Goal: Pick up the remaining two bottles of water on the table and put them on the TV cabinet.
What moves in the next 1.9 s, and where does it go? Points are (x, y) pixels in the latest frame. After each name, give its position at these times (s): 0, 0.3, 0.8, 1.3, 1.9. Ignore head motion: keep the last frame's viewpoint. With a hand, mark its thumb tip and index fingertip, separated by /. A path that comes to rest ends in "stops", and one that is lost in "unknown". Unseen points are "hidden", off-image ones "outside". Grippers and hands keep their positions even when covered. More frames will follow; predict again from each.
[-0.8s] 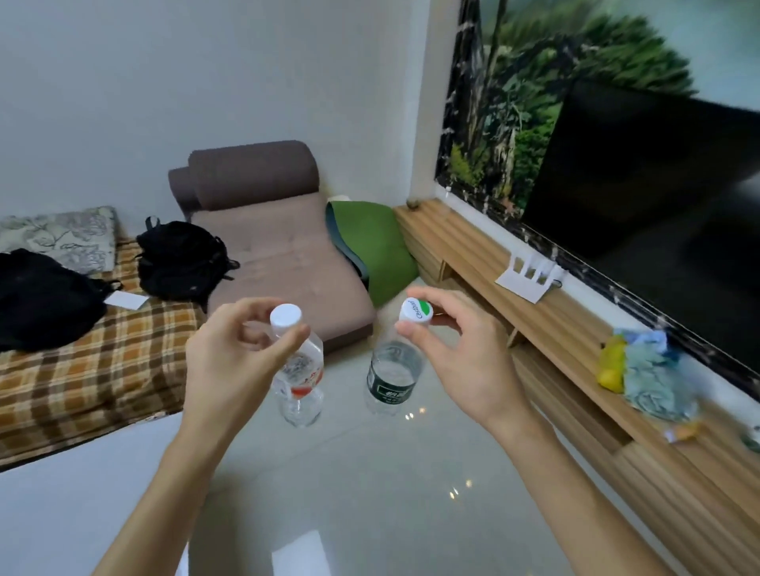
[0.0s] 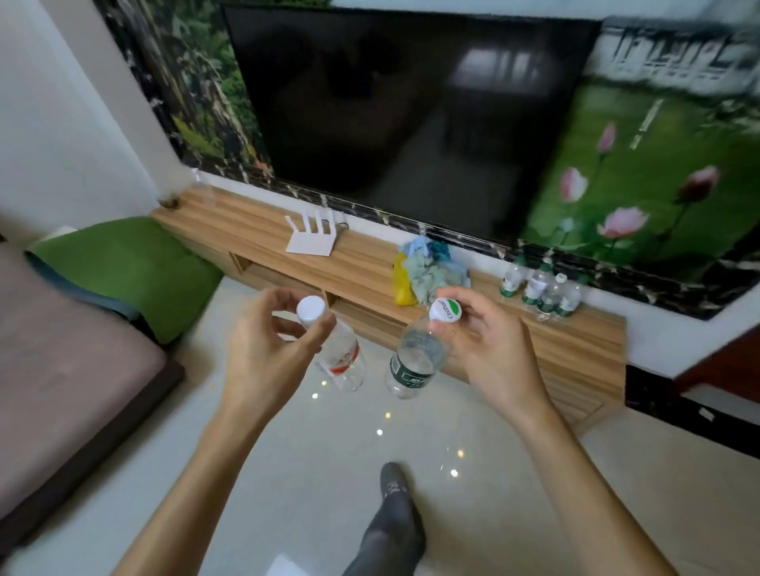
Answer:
clear bottle with red label and white cap: (337, 350) (443, 276) (516, 252) (557, 248) (554, 280)
clear bottle with dark green label: (418, 355) (506, 290) (581, 256) (600, 244) (573, 278)
left hand: (330, 316)/(313, 305) (443, 254)/(430, 243) (523, 239)/(517, 231) (563, 251)/(554, 243) (559, 278)/(553, 281)
right hand: (431, 328)/(436, 298) (525, 270)/(527, 245) (585, 238)/(594, 228) (599, 248)/(603, 239) (577, 279)/(576, 280)

